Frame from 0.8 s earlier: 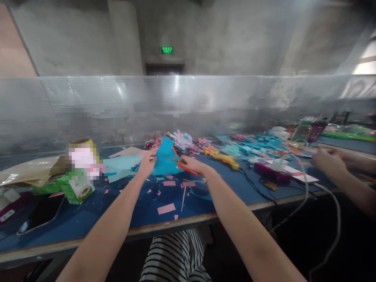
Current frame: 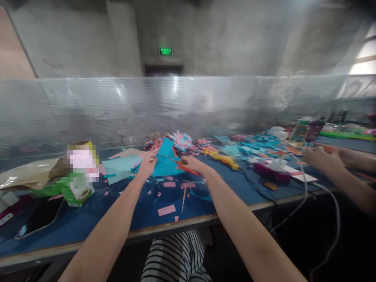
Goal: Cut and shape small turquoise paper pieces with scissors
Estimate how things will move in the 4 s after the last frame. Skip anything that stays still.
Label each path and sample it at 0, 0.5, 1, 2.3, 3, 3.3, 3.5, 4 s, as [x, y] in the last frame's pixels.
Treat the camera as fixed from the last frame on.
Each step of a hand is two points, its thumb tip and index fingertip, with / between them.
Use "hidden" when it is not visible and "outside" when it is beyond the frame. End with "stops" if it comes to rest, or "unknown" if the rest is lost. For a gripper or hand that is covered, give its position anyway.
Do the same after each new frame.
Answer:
left hand: [157, 158]/[160, 150] [157, 159]/[159, 150] [159, 160]/[161, 152] [160, 162]/[163, 152] [161, 164]/[163, 154] [160, 164]/[164, 158] [159, 164]/[164, 160] [161, 161]/[158, 157]

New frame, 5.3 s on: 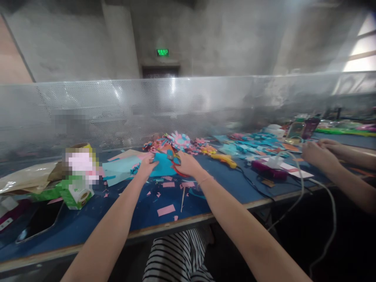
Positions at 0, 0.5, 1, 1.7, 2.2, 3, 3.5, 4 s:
red and yellow handled scissors: [176, 163] [177, 162] [176, 161] [187, 160] [189, 162] [195, 167] stops
small turquoise paper piece: [157, 157] [160, 158] [163, 159] [161, 159] [162, 159] [169, 158] stops
right hand: [172, 166]/[177, 157] [174, 166]/[178, 156] [172, 166]/[178, 158] [184, 161]/[189, 155] unknown

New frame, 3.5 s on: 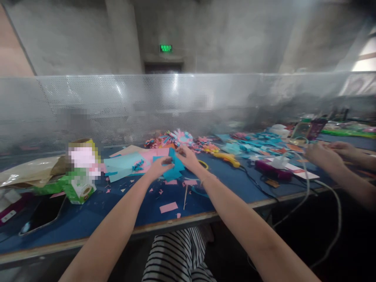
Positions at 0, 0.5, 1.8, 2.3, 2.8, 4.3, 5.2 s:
small turquoise paper piece: [172, 154] [172, 155] [165, 153] [164, 156] [169, 155] stops
left hand: [174, 165]/[173, 160] [170, 165]/[169, 161] [170, 157]/[169, 157] [166, 155]/[166, 157] [169, 161]/[170, 157] stops
right hand: [177, 155]/[177, 152] [174, 159]/[174, 150] [172, 158]/[165, 158] [173, 161]/[168, 163] [169, 156]/[170, 156] [170, 154]/[173, 152] [173, 152]/[174, 153]

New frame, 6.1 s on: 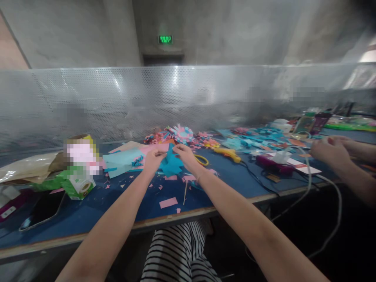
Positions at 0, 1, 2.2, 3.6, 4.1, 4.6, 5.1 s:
right hand: [173, 148]/[174, 151] [172, 149]/[174, 151] [169, 153]/[171, 156] [166, 158]/[168, 160] [167, 160]/[168, 163] [174, 154]/[173, 156] [171, 157]/[170, 158]

